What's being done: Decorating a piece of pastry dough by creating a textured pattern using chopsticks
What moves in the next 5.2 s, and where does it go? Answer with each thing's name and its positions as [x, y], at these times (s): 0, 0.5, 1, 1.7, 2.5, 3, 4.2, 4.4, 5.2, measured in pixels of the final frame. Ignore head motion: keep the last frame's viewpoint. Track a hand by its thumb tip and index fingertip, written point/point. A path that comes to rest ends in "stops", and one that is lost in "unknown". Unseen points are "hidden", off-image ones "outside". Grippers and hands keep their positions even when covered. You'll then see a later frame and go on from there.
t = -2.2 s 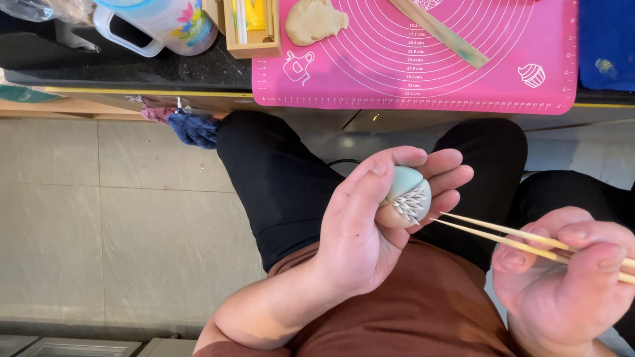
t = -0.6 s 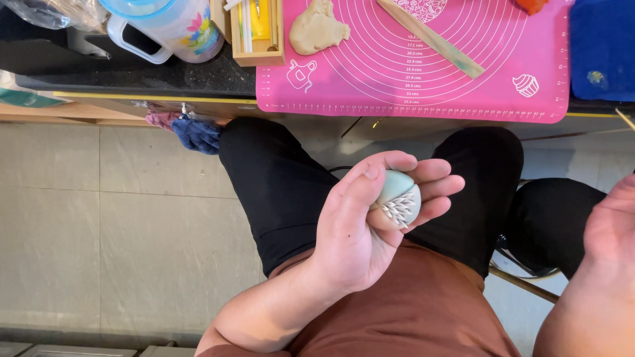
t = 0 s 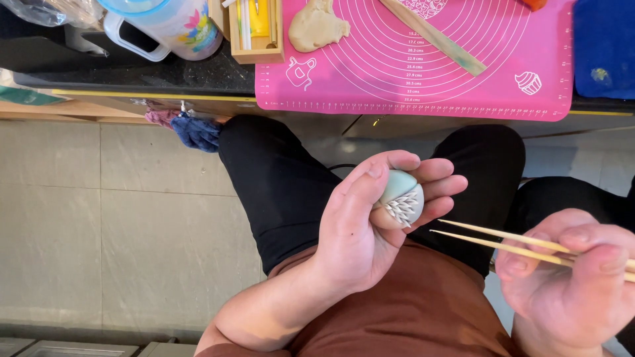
pair of wooden chopsticks: [536, 249] [531, 251] [527, 250] [531, 252] [530, 260] [532, 270] stops
left hand: [383, 166]/[416, 164] [379, 166]/[412, 164] [380, 163]/[413, 159] [382, 165]/[417, 163] [384, 168]/[419, 167] [388, 177]/[423, 174] stops
right hand: [611, 256]/[570, 246] [603, 260]/[568, 249] [588, 259]/[555, 246] [601, 264]/[565, 255] [596, 276]/[561, 260] [614, 296]/[575, 273] [590, 294]/[557, 268] [585, 292]/[558, 268] [580, 288]/[557, 264]

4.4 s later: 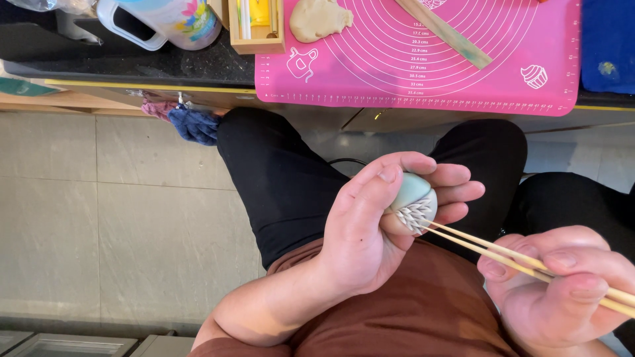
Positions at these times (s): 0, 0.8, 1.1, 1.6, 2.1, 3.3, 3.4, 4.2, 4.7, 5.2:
pair of wooden chopsticks: [531, 267] [534, 266] [533, 265] [529, 249] stops
left hand: [396, 172]/[430, 168] [393, 170]/[430, 167] [390, 167]/[429, 166] [382, 170]/[416, 166] [384, 174]/[415, 167] [383, 173]/[415, 165] [383, 173]/[415, 165] [384, 176]/[415, 168] [386, 176]/[417, 168] [389, 176]/[419, 170]
right hand: [594, 291]/[564, 265] [588, 286]/[563, 261] [604, 293]/[569, 266] [581, 240]/[546, 242] [579, 242]/[546, 243] [571, 240]/[542, 240] [573, 241]/[542, 240] [570, 238]/[538, 240] [572, 240]/[540, 241] [575, 244]/[545, 244]

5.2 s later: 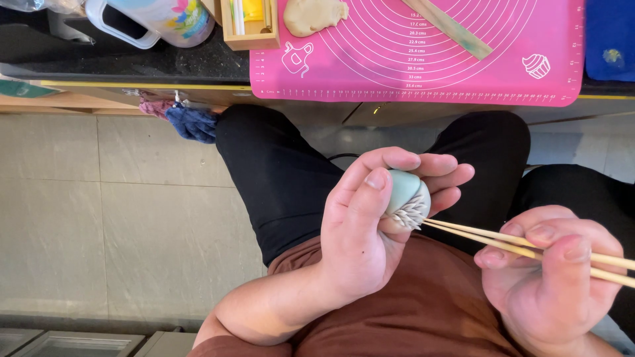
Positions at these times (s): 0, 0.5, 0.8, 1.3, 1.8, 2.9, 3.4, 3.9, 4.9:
pale blue textured dough ball: [407, 200] [409, 199] [409, 197] [408, 196] [398, 192] [402, 177] [408, 187] [412, 203] [416, 208]
pair of wooden chopsticks: [530, 248] [531, 252] [531, 253] [533, 253] outside hidden [555, 236] [546, 253] [543, 259]
left hand: [384, 174]/[414, 167] [386, 173]/[415, 166] [386, 172]/[415, 164] [384, 170]/[413, 163] [385, 154]/[424, 155] [390, 152]/[414, 146] [392, 152]/[434, 145] [402, 164]/[445, 166] [409, 172]/[450, 173]
right hand: [575, 241]/[545, 241] [582, 253]/[548, 247] [589, 254]/[555, 248] [597, 256]/[560, 254] outside unknown

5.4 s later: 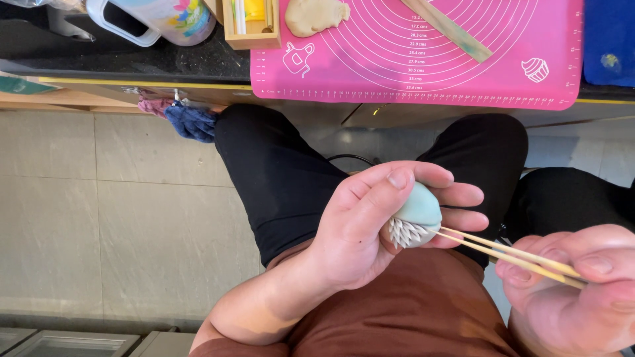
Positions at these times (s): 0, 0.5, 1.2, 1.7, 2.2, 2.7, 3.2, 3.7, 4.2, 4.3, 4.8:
pale blue textured dough ball: [414, 215] [415, 217] [415, 219] [410, 221] [413, 228] [413, 229] [412, 230] [412, 232] [412, 229] stops
pair of wooden chopsticks: [538, 264] [537, 264] [537, 262] [538, 255] [538, 253] [537, 252] [536, 249] [535, 245] stops
left hand: [408, 174]/[453, 182] [409, 176]/[455, 183] [409, 177]/[457, 185] [402, 196]/[443, 185] [409, 208]/[448, 194] [409, 212]/[449, 197] [407, 209]/[445, 198] [407, 211]/[449, 200] [407, 205]/[447, 198] [408, 204]/[448, 197] [409, 200]/[446, 193]
right hand: [633, 293]/[585, 270] [626, 291]/[583, 271] [629, 287]/[579, 267] [625, 247]/[584, 248] [613, 235]/[572, 240] [605, 232]/[560, 241] [597, 228]/[556, 238] [586, 220]/[548, 231] stops

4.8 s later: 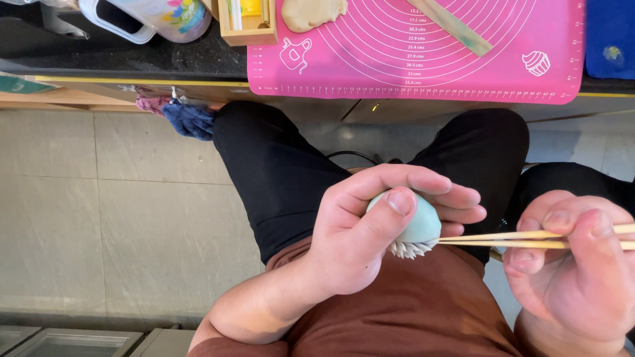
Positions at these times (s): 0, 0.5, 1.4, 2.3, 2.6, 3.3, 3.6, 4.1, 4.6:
pale blue textured dough ball: [412, 223] [413, 222] [410, 217] [404, 188] [411, 193] stops
pair of wooden chopsticks: [536, 239] [538, 240] [538, 242] [546, 231] [541, 246] [536, 244] stops
left hand: [407, 197]/[445, 190] [410, 195]/[447, 187] [404, 190]/[439, 180] [386, 146]/[427, 152] [394, 153]/[434, 157] [397, 157]/[435, 158] stops
right hand: [590, 217]/[551, 230] [596, 217]/[556, 232] [616, 229]/[575, 234] outside/[585, 227] [611, 259]/[568, 244] [608, 257]/[565, 244] stops

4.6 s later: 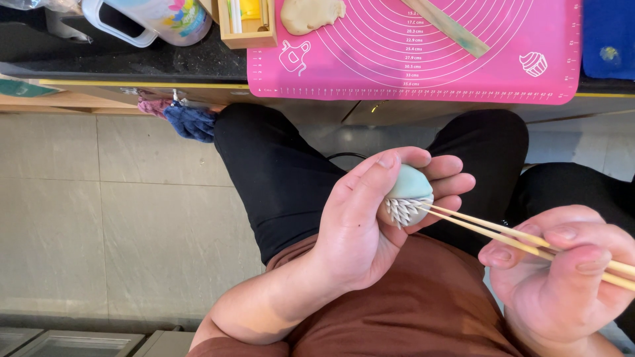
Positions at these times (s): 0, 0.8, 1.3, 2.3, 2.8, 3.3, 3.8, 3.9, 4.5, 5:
left hand: [392, 160]/[428, 161] [391, 159]/[426, 162] [380, 169]/[409, 165] [386, 181]/[409, 173] [386, 181]/[409, 173] [386, 183]/[411, 177] [388, 185]/[413, 179] [387, 185]/[412, 179] [390, 184]/[414, 178] [390, 180]/[412, 174]
right hand: [597, 254]/[557, 241] [594, 252]/[557, 239] [600, 229]/[560, 233] [588, 220]/[548, 230] [580, 216]/[546, 225] [576, 206]/[538, 223] [576, 213]/[543, 221] [576, 214]/[542, 222] [580, 215]/[546, 226] [588, 218]/[550, 228]

